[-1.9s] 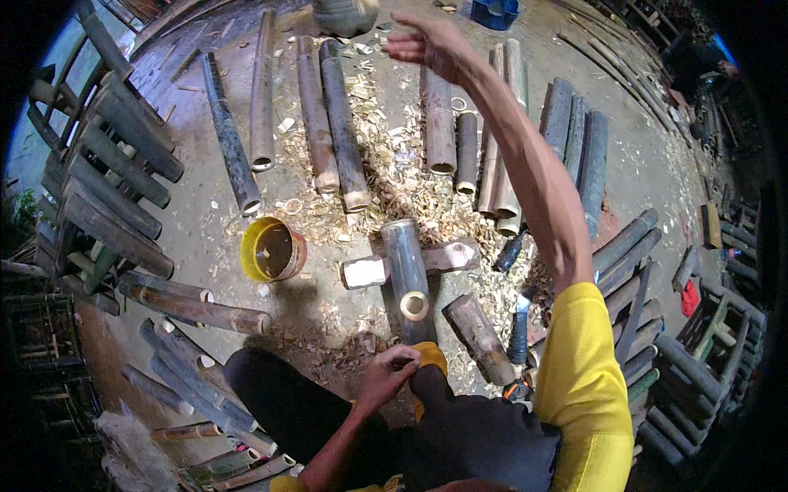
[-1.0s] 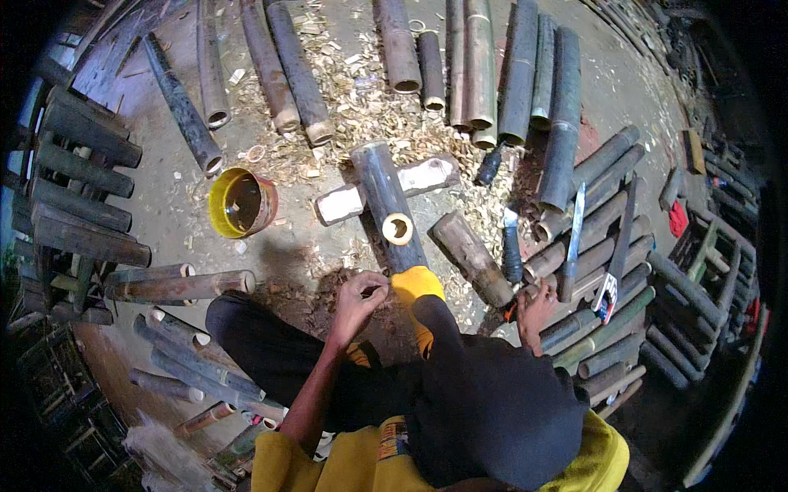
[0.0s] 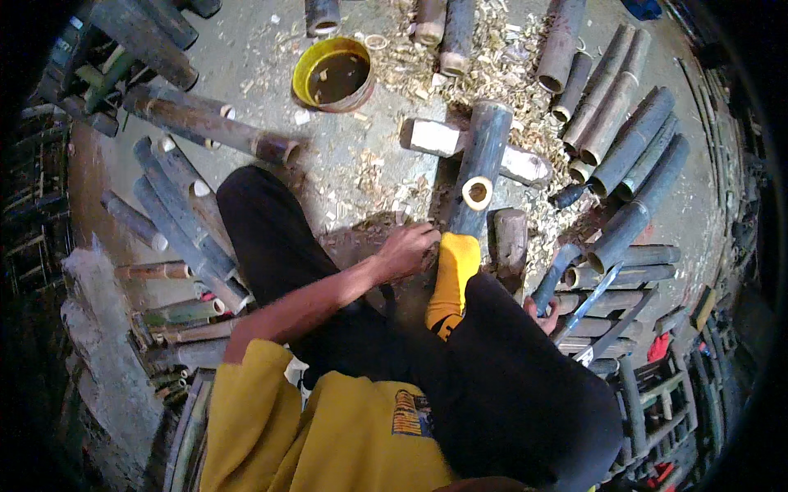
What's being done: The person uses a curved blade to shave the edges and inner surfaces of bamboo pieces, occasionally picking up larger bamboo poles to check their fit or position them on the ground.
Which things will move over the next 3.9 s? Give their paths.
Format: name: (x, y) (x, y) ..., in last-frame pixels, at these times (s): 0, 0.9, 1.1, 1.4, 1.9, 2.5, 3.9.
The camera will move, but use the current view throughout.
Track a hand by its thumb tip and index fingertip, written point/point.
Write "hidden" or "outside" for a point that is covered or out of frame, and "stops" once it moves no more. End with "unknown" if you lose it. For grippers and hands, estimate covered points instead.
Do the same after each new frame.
curved knife with black wrapped handle: (552, 278) (416, 109) (343, 89) (354, 78) (519, 158) (529, 231) (508, 238)
left hand: (423, 252)/(435, 238) (397, 203)/(381, 181) (335, 187)/(298, 177) (337, 175)/(327, 166) (437, 144)/(428, 135) (416, 223)/(413, 214) (485, 250)/(500, 238)
right hand: (530, 298)/(545, 299) (437, 136)/(447, 113) (364, 101)/(372, 73) (367, 93)/(374, 72) (491, 208)/(493, 166) (495, 246)/(501, 236) (495, 276)/(507, 258)

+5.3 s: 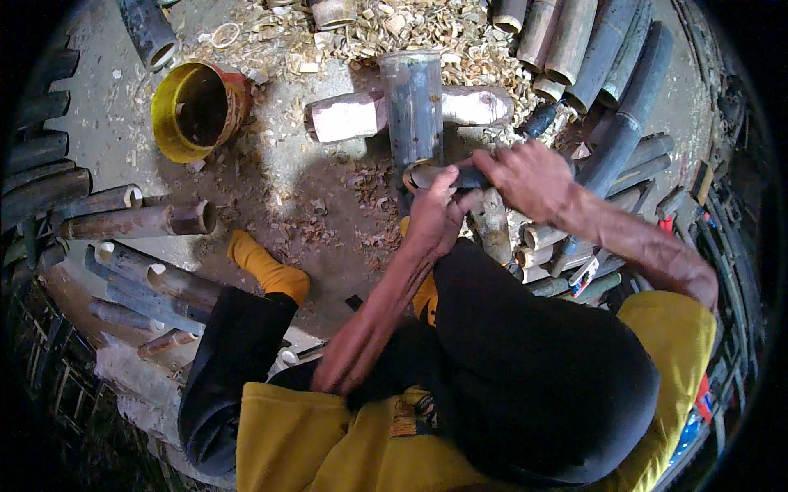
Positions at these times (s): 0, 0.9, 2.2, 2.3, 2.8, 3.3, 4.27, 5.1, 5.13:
curved knife with black wrapped handle: (473, 177) (468, 207) (331, 203) (326, 191) (358, 241) (361, 252) (358, 170) (339, 226) (346, 239)
left hand: (458, 173)/(466, 166) (468, 204)/(461, 202) (298, 220)/(314, 172) (292, 206)/(307, 168) (345, 264)/(342, 232) (333, 266)/(332, 233) (321, 173)/(326, 151) (326, 248)/(322, 224) (341, 265)/(333, 240)
right hand: (495, 181)/(486, 162) (477, 235)/(477, 210) (339, 229)/(340, 189) (339, 221)/(342, 180) (386, 237)/(360, 223) (386, 238)/(360, 226) (375, 178)/(369, 152) (372, 228)/(355, 214) (381, 235)/(362, 224)

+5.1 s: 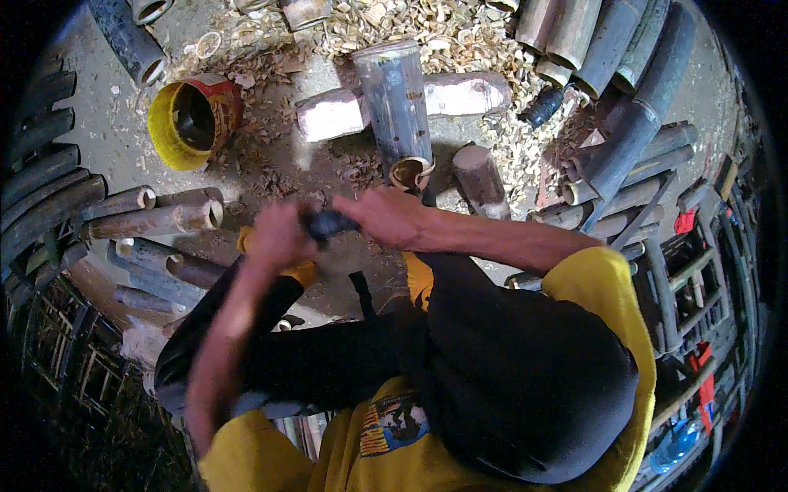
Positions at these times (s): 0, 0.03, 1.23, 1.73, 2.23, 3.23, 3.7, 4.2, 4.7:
curved knife with black wrapped handle: (332, 221) (341, 232) (354, 162) (349, 243) (418, 121) (468, 211) (486, 190) (459, 213) (465, 211)
left hand: (321, 243)/(317, 218) (337, 257)/(330, 232) (317, 176)/(321, 153) (364, 257)/(341, 232) (387, 219)/(365, 184) (436, 214)/(458, 191) (466, 181)/(483, 177) (449, 197)/(457, 202) (452, 193)/(458, 198)
right hand: (364, 223)/(346, 210) (373, 229)/(354, 219) (368, 179)/(355, 147) (362, 239)/(331, 230) (420, 181)/(424, 130) (490, 244)/(486, 205) (524, 188)/(501, 168) (481, 238)/(471, 206) (484, 234)/(476, 212)

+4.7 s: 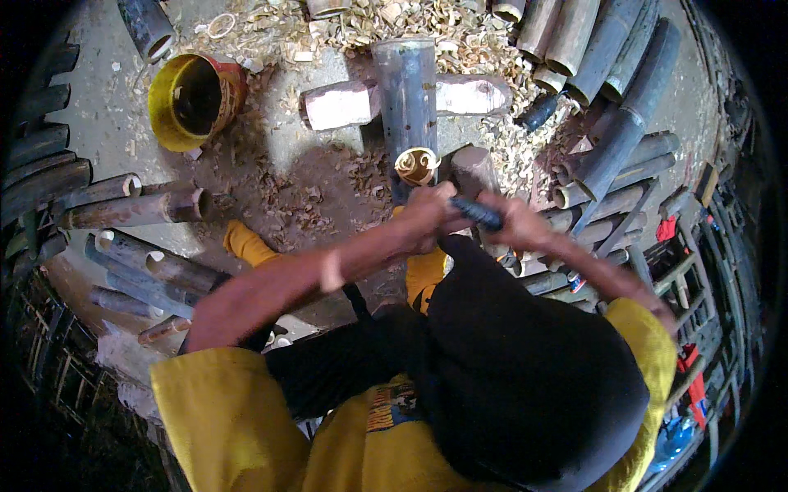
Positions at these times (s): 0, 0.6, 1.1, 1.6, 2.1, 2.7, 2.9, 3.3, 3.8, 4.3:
curved knife with black wrapped handle: (468, 208) (482, 162) (475, 195) (482, 169) (511, 133) (460, 130) (449, 137) (454, 135) (445, 143) (451, 163)
left hand: (457, 189)/(462, 194) (462, 154)/(478, 149) (476, 177)/(481, 181) (457, 186)/(463, 162) (488, 237)/(482, 140) (464, 225)/(458, 157) (447, 216)/(444, 161) (440, 202)/(446, 180) (440, 211)/(441, 194) (448, 223)/(453, 210)
right hand: (486, 232)/(478, 210) (518, 165)/(503, 141) (501, 221)/(499, 191) (505, 187)/(500, 165) (477, 179)/(497, 150) (446, 171)/(480, 147) (442, 175)/(477, 149) (429, 185)/(465, 162) (425, 196)/(454, 175) (432, 209)/(454, 188)

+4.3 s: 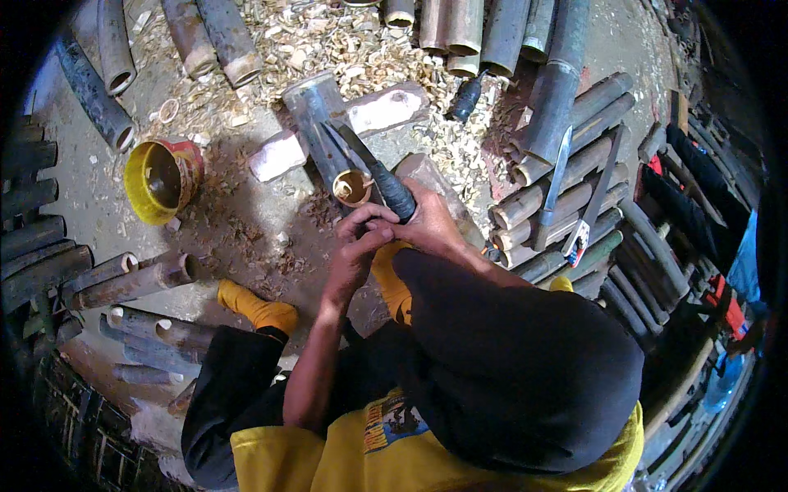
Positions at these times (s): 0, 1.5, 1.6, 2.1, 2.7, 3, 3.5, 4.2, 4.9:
curved knife with black wrapped handle: (382, 177) (181, 222) (163, 217) (173, 241) (353, 278) (330, 263) (324, 264) (300, 251) (291, 250)
left hand: (389, 232)/(392, 220) (206, 233)/(200, 244) (188, 231)/(184, 246) (192, 284)/(175, 267) (353, 314)/(340, 288) (336, 288)/(320, 268) (329, 287)/(315, 268) (301, 262)/(290, 242) (284, 272)/(283, 247)
right hand: (374, 225)/(394, 200) (345, 209)/(330, 176) (348, 208)/(333, 177) (364, 217)/(341, 192) (353, 283)/(330, 281) (334, 267)/(324, 263) (330, 267)/(320, 261) (315, 249)/(285, 235) (315, 259)/(290, 234)

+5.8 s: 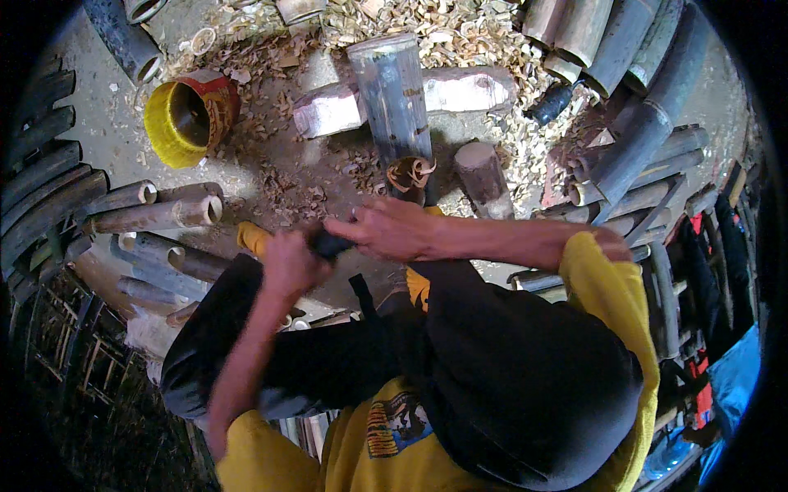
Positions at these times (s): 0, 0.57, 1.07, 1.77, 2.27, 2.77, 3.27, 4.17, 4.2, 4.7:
curved knife with black wrapped handle: (336, 239) (336, 224) (358, 141) (208, 171) (457, 166) (460, 200) (432, 156) (480, 165) (482, 167) (463, 203)
left hand: (327, 257)/(322, 231) (331, 245)/(326, 218) (308, 145)/(317, 122) (190, 168)/(216, 152) (452, 231)/(425, 185) (466, 200)/(462, 190) (417, 155)/(441, 139) (460, 165)/(479, 154) (462, 165)/(480, 156) (450, 192)/(467, 196)
right hand: (359, 242)/(332, 222) (355, 225)/(332, 214) (358, 176)/(347, 128) (436, 185)/(422, 159) (461, 216)/(467, 152) (469, 232)/(475, 203) (471, 147)/(452, 127) (519, 158)/(495, 141) (521, 165)/(496, 146) (498, 226)/(486, 193)

